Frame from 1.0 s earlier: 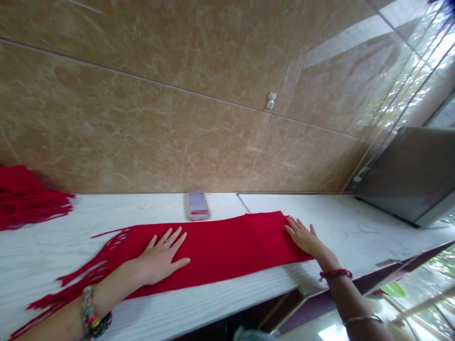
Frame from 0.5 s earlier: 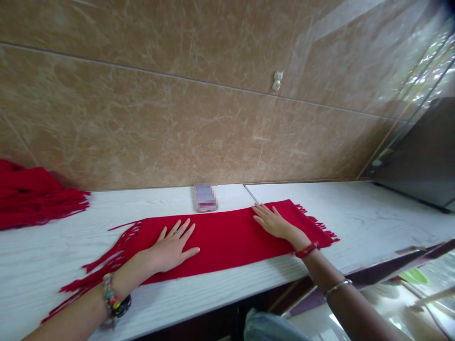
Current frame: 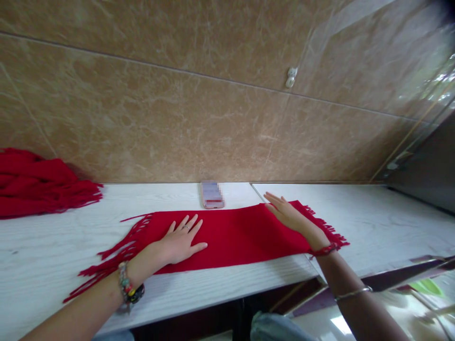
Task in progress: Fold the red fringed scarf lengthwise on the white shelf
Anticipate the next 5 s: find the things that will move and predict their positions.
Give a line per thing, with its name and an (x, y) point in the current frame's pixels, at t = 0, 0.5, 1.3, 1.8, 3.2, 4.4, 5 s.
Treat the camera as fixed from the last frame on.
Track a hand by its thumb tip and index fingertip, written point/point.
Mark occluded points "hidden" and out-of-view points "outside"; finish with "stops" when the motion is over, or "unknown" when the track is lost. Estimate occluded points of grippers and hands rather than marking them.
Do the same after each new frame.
left hand: (206, 245)/(201, 222) (204, 246)/(201, 224) (150, 226)/(150, 214) (137, 224)/(140, 226) (110, 223)/(120, 217) (123, 241)/(134, 240) (116, 259)/(127, 260)
right hand: (268, 207)/(264, 198) (234, 255)/(226, 227) (202, 282)/(192, 254) (160, 269)/(155, 247) (162, 266)/(157, 248) stops

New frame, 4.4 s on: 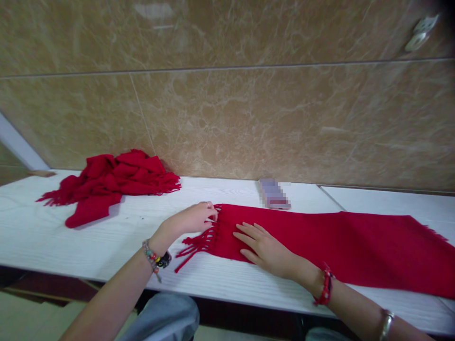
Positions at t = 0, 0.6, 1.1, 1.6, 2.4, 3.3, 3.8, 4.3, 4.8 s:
left hand: (205, 222)/(211, 223) (204, 236)/(211, 239) (198, 237)/(201, 239) unknown

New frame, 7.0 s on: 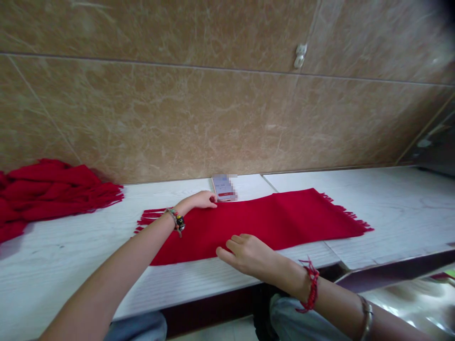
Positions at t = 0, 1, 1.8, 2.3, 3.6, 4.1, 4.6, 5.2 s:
red fringed scarf: (245, 224) (248, 225) (318, 201) (310, 212) (311, 207) (309, 208) (309, 216) (309, 216)
left hand: (216, 207)/(217, 207) (219, 203)/(217, 204) (314, 158)/(313, 161) (304, 185)/(296, 185) (288, 194)/(284, 192) (286, 197)/(280, 182) (302, 203)/(297, 192) (304, 203)/(295, 189)
right hand: (229, 255)/(222, 256) (228, 253)/(227, 260) (390, 197)/(379, 192) (367, 222)/(349, 213) (316, 227)/(306, 222) (306, 235)/(301, 234) (328, 204)/(319, 197) (302, 193)/(299, 184)

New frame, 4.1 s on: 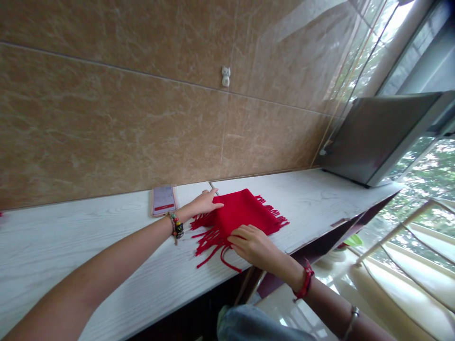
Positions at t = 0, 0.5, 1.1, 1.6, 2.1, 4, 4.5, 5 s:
red fringed scarf: (238, 215) (239, 223) (239, 223) (239, 223) (239, 223) (143, 258) (72, 273) (43, 281)
left hand: (222, 206)/(219, 192) (235, 210)/(234, 200) (238, 210)/(234, 197) (237, 212)/(232, 197) (237, 214)/(232, 202) (135, 236)/(140, 222) (82, 236)/(85, 229) (74, 262)/(87, 239)
right hand: (231, 244)/(228, 243) (253, 209)/(249, 203) (239, 200)/(237, 192) (240, 202)/(239, 193) (240, 209)/(239, 202) (157, 231)/(165, 215) (77, 254)/(106, 230) (83, 259)/(97, 234)

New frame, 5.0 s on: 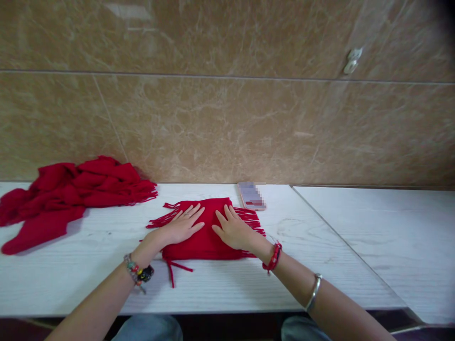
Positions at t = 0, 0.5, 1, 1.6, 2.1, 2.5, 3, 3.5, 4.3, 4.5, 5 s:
left hand: (203, 225)/(204, 210) (194, 229)/(200, 214) (210, 232)/(210, 214) (216, 236)/(219, 218) stops
right hand: (213, 226)/(215, 209) (218, 221)/(218, 206) (248, 233)/(243, 219) (271, 240)/(267, 246) (270, 249)/(270, 256) (241, 250)/(239, 257) (245, 253)/(240, 254) (261, 251)/(254, 258) (256, 241)/(252, 246) (254, 246)/(251, 250) (258, 250)/(256, 255)

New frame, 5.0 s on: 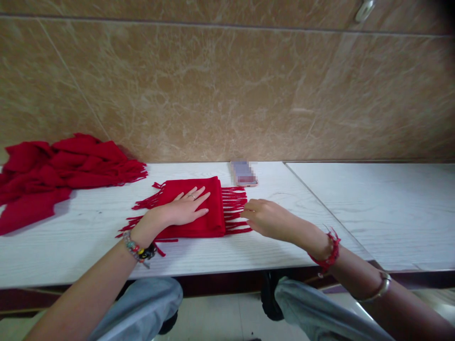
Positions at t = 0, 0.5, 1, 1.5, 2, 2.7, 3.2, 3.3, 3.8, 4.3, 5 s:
red fringed scarf: (191, 207) (191, 207) (191, 207) (191, 207) (191, 207) (191, 207) (191, 207) (191, 207) (187, 207) (185, 206) (169, 208)
right hand: (246, 222)/(244, 226) (255, 219)/(250, 224) (258, 216)/(255, 220) (263, 215)/(262, 222) (253, 232)/(248, 238) (245, 202)/(238, 204) (227, 193)/(224, 187) (228, 201)/(223, 194) (227, 219)/(221, 202) (228, 219)/(223, 204) (231, 221)/(226, 205)

